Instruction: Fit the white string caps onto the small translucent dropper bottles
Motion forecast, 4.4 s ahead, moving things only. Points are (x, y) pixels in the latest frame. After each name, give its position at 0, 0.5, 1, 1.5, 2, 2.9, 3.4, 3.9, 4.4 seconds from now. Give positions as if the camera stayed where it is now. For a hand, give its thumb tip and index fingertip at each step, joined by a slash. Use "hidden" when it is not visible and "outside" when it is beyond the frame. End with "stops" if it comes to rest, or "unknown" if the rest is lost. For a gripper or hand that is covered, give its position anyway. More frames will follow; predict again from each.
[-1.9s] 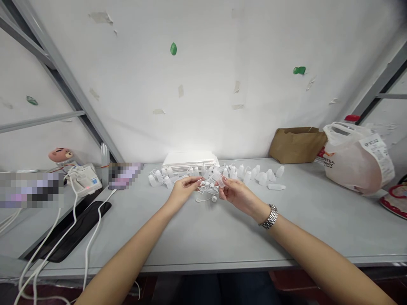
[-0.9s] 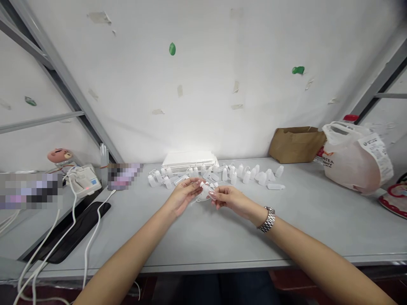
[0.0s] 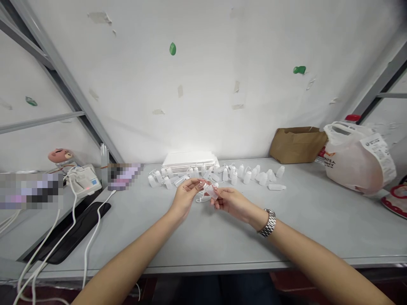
white string cap: (205, 186) (205, 185) (205, 184) (204, 184) (204, 182) (210, 179) (212, 181) (212, 181) (215, 183)
left hand: (204, 183)/(205, 182) (203, 182)/(204, 182) (202, 182)/(202, 181) (201, 181)/(202, 180) (201, 181)/(202, 177) (212, 190)/(217, 188) (212, 191)/(218, 196) (211, 189)/(216, 191) (214, 192)/(218, 196)
right hand: (213, 189)/(211, 198) (214, 188)/(210, 201) (213, 188)/(214, 198) (209, 192)/(210, 196) (211, 193)/(216, 190) (221, 186)/(214, 179) (226, 190)/(216, 192) (223, 186)/(217, 187) (221, 186)/(221, 190)

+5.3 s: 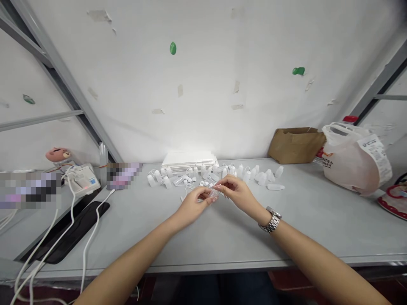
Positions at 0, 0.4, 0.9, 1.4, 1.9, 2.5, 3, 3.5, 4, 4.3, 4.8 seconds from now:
small translucent dropper bottle: (214, 193) (215, 202) (214, 196) (214, 199) (213, 198) (204, 180) (207, 182) (206, 183) (192, 174) (191, 174) (206, 185)
white string cap: (217, 186) (219, 192) (218, 186) (219, 188) (217, 186) (231, 176) (228, 178) (224, 181) (227, 191) (222, 188) hidden
left hand: (217, 198)/(217, 195) (215, 199)/(220, 208) (216, 199)/(218, 199) (214, 197)/(221, 204) (215, 199)/(219, 202) (208, 185)/(208, 184) (210, 188)/(210, 185) (209, 187)/(209, 185) (195, 177)/(195, 174) (196, 177)/(194, 173) (207, 185)/(207, 182)
right hand: (216, 185)/(217, 188) (218, 190)/(219, 194) (217, 187)/(219, 185) (220, 186)/(216, 189) (218, 187)/(215, 189) (233, 176)/(228, 177) (230, 179)/(225, 178) (225, 182)/(220, 180) (217, 194)/(216, 197) (219, 191)/(217, 186) (209, 195)/(206, 192)

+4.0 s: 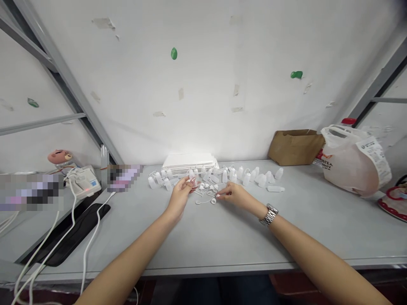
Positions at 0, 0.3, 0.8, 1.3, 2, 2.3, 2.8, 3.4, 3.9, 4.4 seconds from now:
small translucent dropper bottle: (192, 176) (192, 175) (206, 187) (211, 191) (210, 189) (210, 189) (210, 190) (210, 190) (207, 196) (207, 201)
left hand: (196, 179)/(196, 176) (197, 179)/(195, 175) (207, 187)/(208, 184) (203, 184)/(207, 184) (206, 187)/(208, 182) (203, 183)/(208, 182) (207, 188)/(209, 185) (208, 188)/(208, 182) (204, 185)/(206, 190) (207, 192)/(201, 197)
right hand: (218, 196)/(216, 199) (219, 192)/(217, 188) (210, 196)/(207, 194) (209, 196)/(211, 198) (212, 193)/(209, 198) (212, 192)/(209, 198) (212, 194)/(209, 199) (211, 194)/(207, 191) (211, 198)/(207, 202) (210, 204)/(209, 212)

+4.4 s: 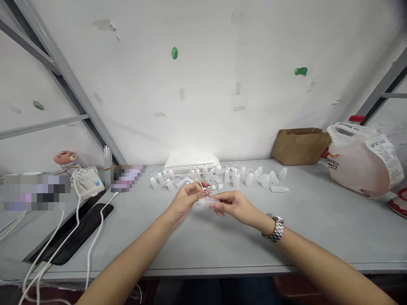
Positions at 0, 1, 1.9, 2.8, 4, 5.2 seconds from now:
small translucent dropper bottle: (209, 202) (216, 187) (213, 193) (208, 189) (210, 194) (209, 193)
left hand: (208, 192)/(203, 198) (208, 189)/(205, 182) (209, 191)/(206, 192) (206, 188)/(203, 182) (211, 192)/(207, 190) (207, 190)/(207, 185)
right hand: (212, 205)/(211, 213) (216, 192)/(217, 188) (215, 200)/(215, 191) (213, 203)/(214, 186) (211, 206)/(213, 190) (212, 204)/(211, 186)

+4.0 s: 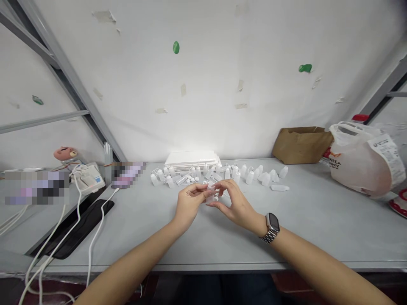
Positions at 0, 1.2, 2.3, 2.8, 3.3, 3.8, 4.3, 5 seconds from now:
small translucent dropper bottle: (211, 191) (209, 191) (216, 177) (226, 174) (223, 174) (213, 186) stops
white string cap: hidden hidden hidden (216, 197) (211, 195) (202, 180) (205, 184) (207, 184)
left hand: (212, 190)/(208, 188) (208, 187)/(208, 182) (206, 182)/(207, 176) (220, 200)/(219, 194) (212, 196)/(214, 193) (201, 179)/(203, 174) (203, 181)/(205, 182) (206, 183)/(208, 181)
right hand: (212, 203)/(214, 188) (213, 201)/(212, 183) (220, 184)/(219, 179) (225, 176)/(223, 176) (223, 178)/(221, 178) (215, 190)/(216, 187) (213, 194)/(214, 192) (214, 188)/(214, 194)

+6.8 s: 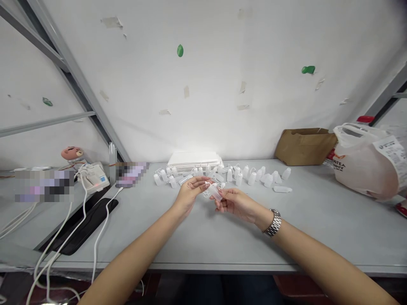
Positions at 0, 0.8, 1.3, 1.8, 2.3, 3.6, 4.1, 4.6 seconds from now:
small translucent dropper bottle: (215, 191) (220, 178) (219, 178) (217, 184) (216, 184) (218, 182) (214, 185) (245, 166)
white string cap: (210, 184) (207, 183) (205, 182) (208, 183) (207, 183) (199, 179) stops
left hand: (210, 184)/(208, 179) (206, 180)/(212, 180) (204, 180)/(206, 178) (202, 179)/(205, 180) (203, 181)/(206, 181) (201, 174)/(205, 179) (206, 179)/(207, 186) (198, 175)/(201, 179)
right hand: (217, 190)/(214, 201) (223, 181)/(221, 188) (225, 179)/(222, 180) (221, 187)/(220, 185) (221, 187)/(219, 184) (224, 183)/(220, 184) (219, 190)/(217, 187) (241, 168)/(243, 170)

